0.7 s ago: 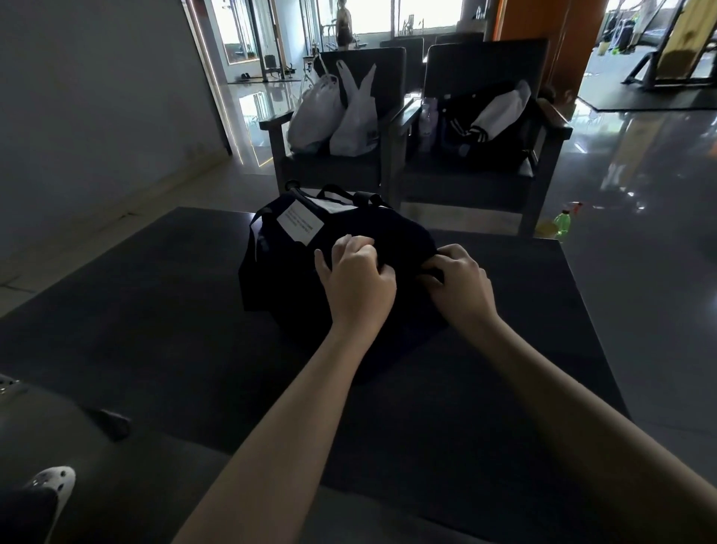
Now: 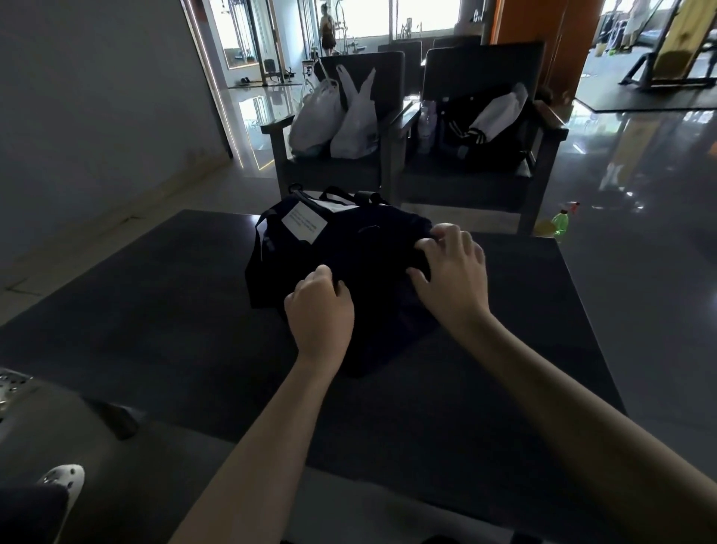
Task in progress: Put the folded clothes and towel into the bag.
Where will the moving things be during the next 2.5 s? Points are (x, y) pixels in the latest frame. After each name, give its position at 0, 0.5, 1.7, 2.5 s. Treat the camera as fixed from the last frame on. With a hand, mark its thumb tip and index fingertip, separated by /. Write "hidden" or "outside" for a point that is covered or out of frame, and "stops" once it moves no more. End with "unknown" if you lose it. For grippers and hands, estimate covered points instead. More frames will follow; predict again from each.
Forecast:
left hand: (336, 279)/(340, 293) (327, 279)/(325, 297) (333, 357)/(334, 365) (323, 298)/(306, 277)
right hand: (410, 270)/(419, 246) (374, 309)/(367, 279) (370, 275)/(370, 268) (364, 287)/(366, 271)

